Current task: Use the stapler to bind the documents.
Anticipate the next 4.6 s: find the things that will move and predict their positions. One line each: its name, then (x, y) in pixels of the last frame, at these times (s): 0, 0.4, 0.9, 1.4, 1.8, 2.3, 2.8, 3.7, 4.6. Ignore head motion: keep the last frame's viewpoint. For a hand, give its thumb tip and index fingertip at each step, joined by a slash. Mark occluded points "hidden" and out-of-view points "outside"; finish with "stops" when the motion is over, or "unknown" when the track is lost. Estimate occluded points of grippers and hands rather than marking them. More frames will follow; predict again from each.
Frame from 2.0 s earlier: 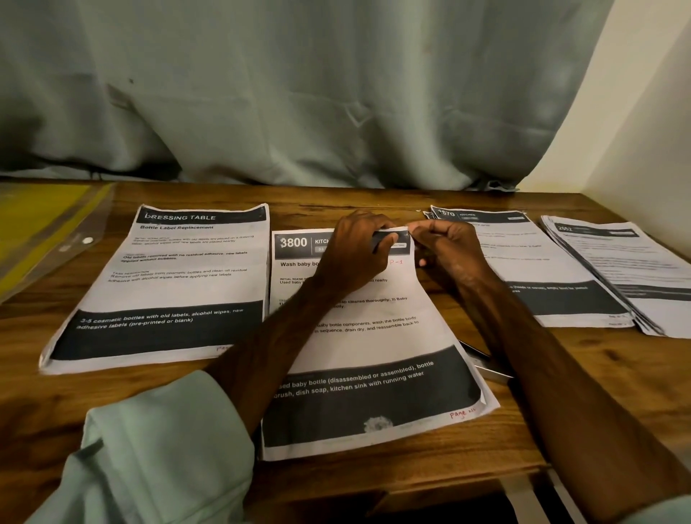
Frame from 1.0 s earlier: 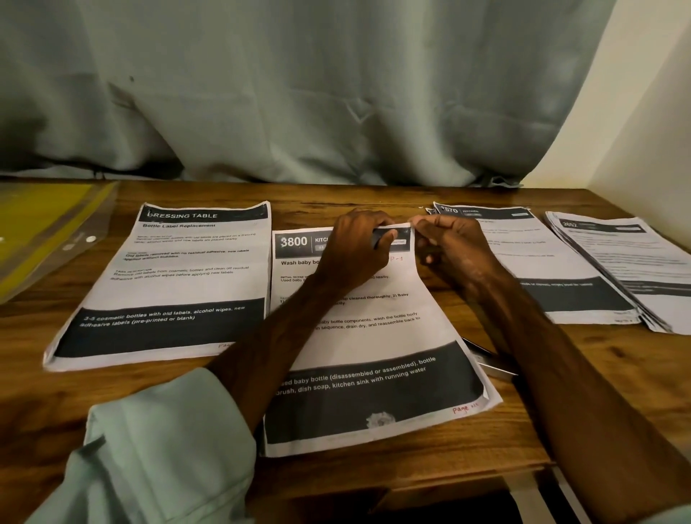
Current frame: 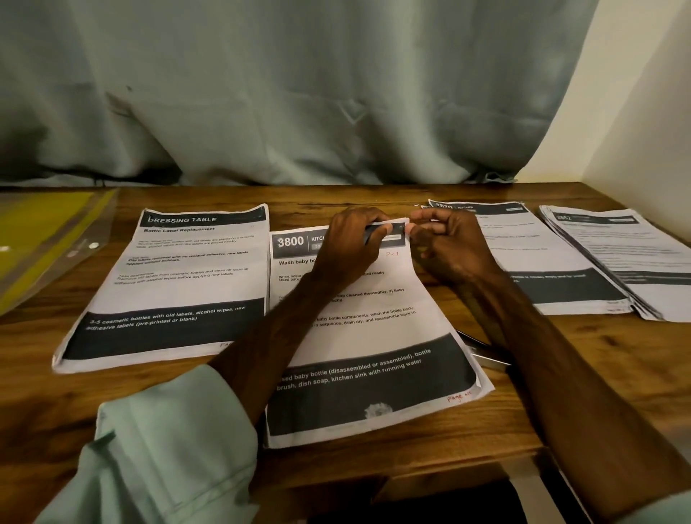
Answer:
blue and silver stapler: (484, 352) (484, 352) (474, 348) (468, 315) (461, 251) (430, 216) (417, 221) (406, 232) (407, 229)
right hand: (409, 224)/(410, 218) (449, 276)/(445, 263) (473, 358)/(446, 316) (466, 333)/(453, 305) (457, 244)/(447, 231) (440, 184)/(411, 203) (414, 220)/(409, 209) (406, 231)/(402, 216) (404, 227)/(400, 213)

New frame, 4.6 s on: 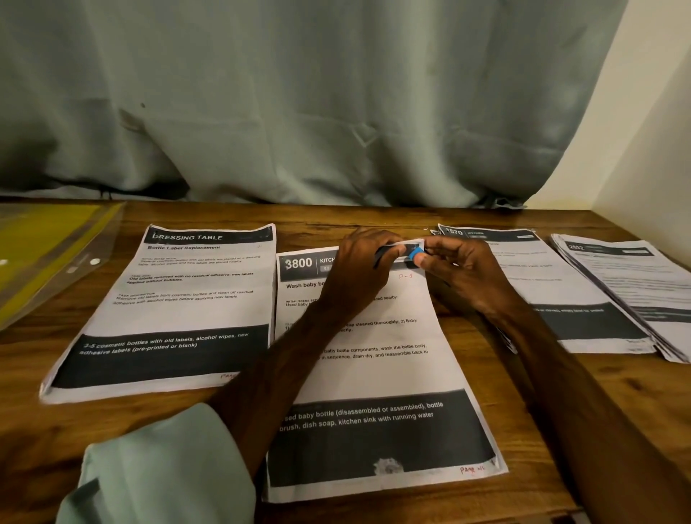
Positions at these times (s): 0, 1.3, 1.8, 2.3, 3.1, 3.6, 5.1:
blue and silver stapler: (419, 256) (411, 260) (412, 258) (412, 257) (411, 255) (411, 255) (442, 258)
left hand: (398, 244)/(397, 242) (400, 244)/(394, 244) (400, 243)/(395, 245) (394, 247)/(390, 246) (392, 245)/(390, 243) (409, 256)/(406, 232) (386, 246)/(384, 241)
right hand: (417, 255)/(413, 240) (406, 258)/(404, 241) (408, 257)/(403, 243) (410, 256)/(404, 243) (407, 255)/(402, 244) (405, 255)/(401, 240) (438, 235)/(428, 228)

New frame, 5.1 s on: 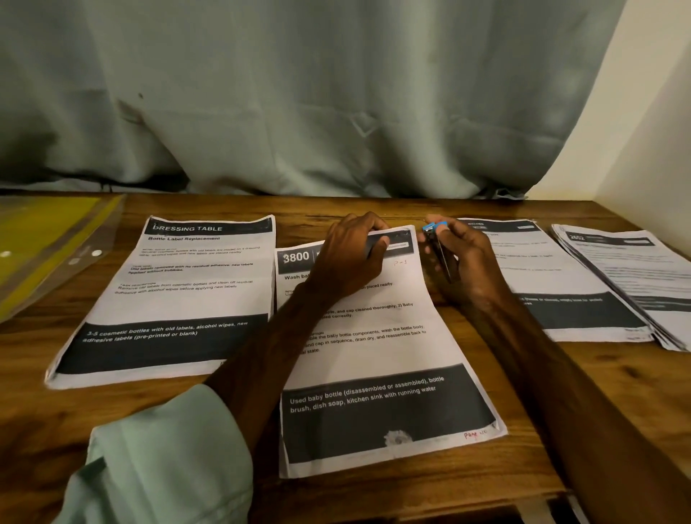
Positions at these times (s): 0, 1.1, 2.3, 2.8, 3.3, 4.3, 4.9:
paper stack headed 3800: (373, 339) (375, 340) (373, 338) (369, 329) (363, 329) (278, 211) (180, 276)
blue and silver stapler: (441, 247) (451, 239) (468, 238) (432, 256) (429, 256) hidden (431, 281)
left hand: (385, 236)/(383, 231) (394, 236)/(392, 231) (392, 230)/(390, 228) (372, 215)/(368, 222) (373, 217)/(369, 224) (162, 230)/(178, 243) (112, 271)/(91, 251)
right hand: (437, 224)/(427, 218) (414, 232)/(421, 235) (429, 222)/(425, 237) (424, 259)/(435, 254) (418, 256)/(427, 264) (333, 191)/(328, 183) (240, 265)/(248, 248)

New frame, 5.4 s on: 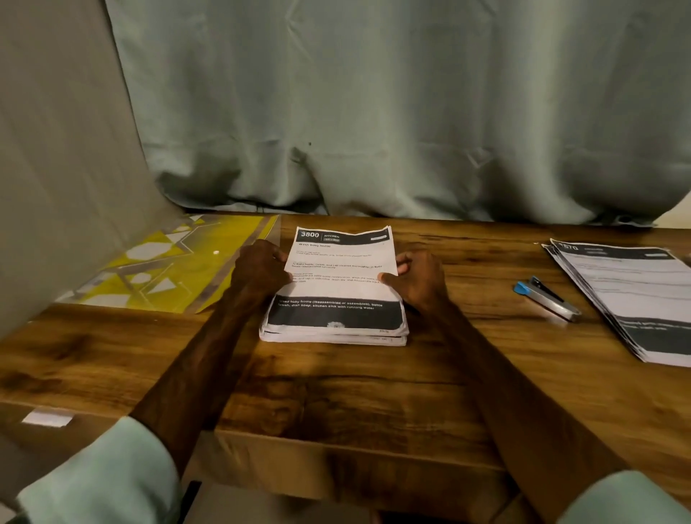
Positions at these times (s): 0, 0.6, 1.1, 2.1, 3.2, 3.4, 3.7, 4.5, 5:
blue and silver stapler: (546, 299) (546, 299) (546, 295) (454, 276) (505, 288) stops
paper stack headed 1670: (632, 297) (632, 297) (632, 297) (632, 297) outside outside (690, 306) (587, 179) (602, 212)
left hand: (293, 277)/(283, 262) (426, 280)/(431, 277) (495, 299)/(506, 296) (499, 283)/(501, 276) (566, 297)/(561, 300) (633, 270)/(607, 292) (638, 283)/(616, 286) (537, 194)/(540, 189) (563, 195)/(569, 194)
right hand: (380, 276)/(392, 266) (468, 286)/(462, 277) (548, 305)/(555, 300) (593, 307)/(627, 298) (637, 309)/(643, 293) (640, 306)/(642, 299) (633, 302)/(632, 306) (649, 218)/(651, 207) (679, 224)/(679, 212)

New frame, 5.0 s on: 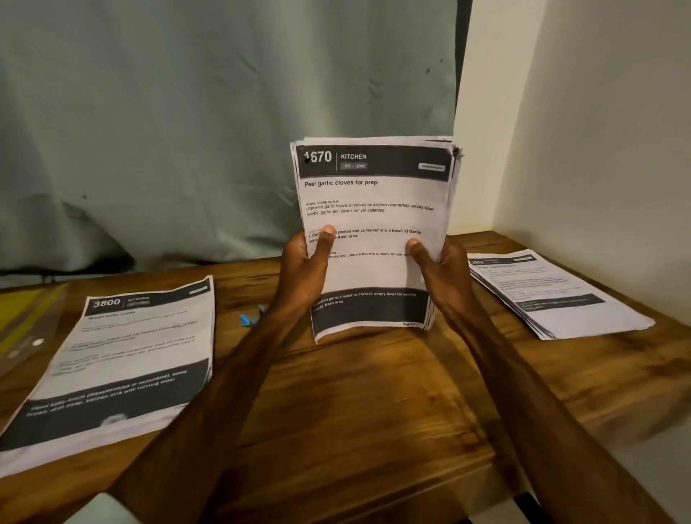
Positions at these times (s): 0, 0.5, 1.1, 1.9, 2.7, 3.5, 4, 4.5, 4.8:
paper stack headed 1670: (373, 236) (370, 249) (372, 250) (371, 251) (370, 251) (383, 237) (374, 232) (342, 239) (362, 248)
left hand: (330, 228)/(337, 226) (323, 165)/(320, 173) (316, 134)/(320, 136) (316, 129)/(326, 149) (341, 219)/(315, 205) (348, 267)/(341, 269) (338, 268)/(334, 269) (343, 285)/(332, 279) (266, 240)/(257, 228)
right hand: (414, 241)/(415, 231) (420, 200)/(425, 192) (445, 133)/(436, 163) (439, 133)/(426, 165) (409, 257)/(417, 241) (408, 281)/(412, 271) (413, 284)/(418, 273) (389, 291)/(397, 279) (431, 272)/(437, 265)

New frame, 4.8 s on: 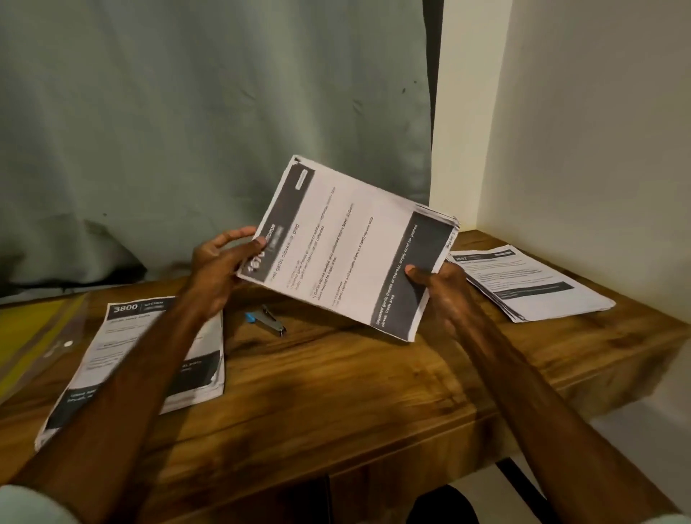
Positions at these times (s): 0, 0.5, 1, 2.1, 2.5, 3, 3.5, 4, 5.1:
paper stack headed 1670: (348, 247) (358, 262) (359, 266) (357, 266) (352, 265) (351, 263) (349, 264) (346, 268) (360, 267)
left hand: (266, 245)/(258, 235) (306, 251)/(301, 245) (326, 284)/(314, 277) (317, 291)/(310, 290) (315, 289)/(307, 293) (310, 276)/(304, 277) (303, 275)/(307, 276) (287, 274)/(299, 280) (308, 292)/(304, 302)
right hand: (409, 266)/(413, 259) (420, 248)/(428, 245) (410, 282)/(420, 271) (404, 297)/(419, 280) (403, 294)/(410, 284) (401, 290)/(408, 283) (408, 287)/(408, 282) (408, 289)/(409, 282) (407, 278)/(419, 281)

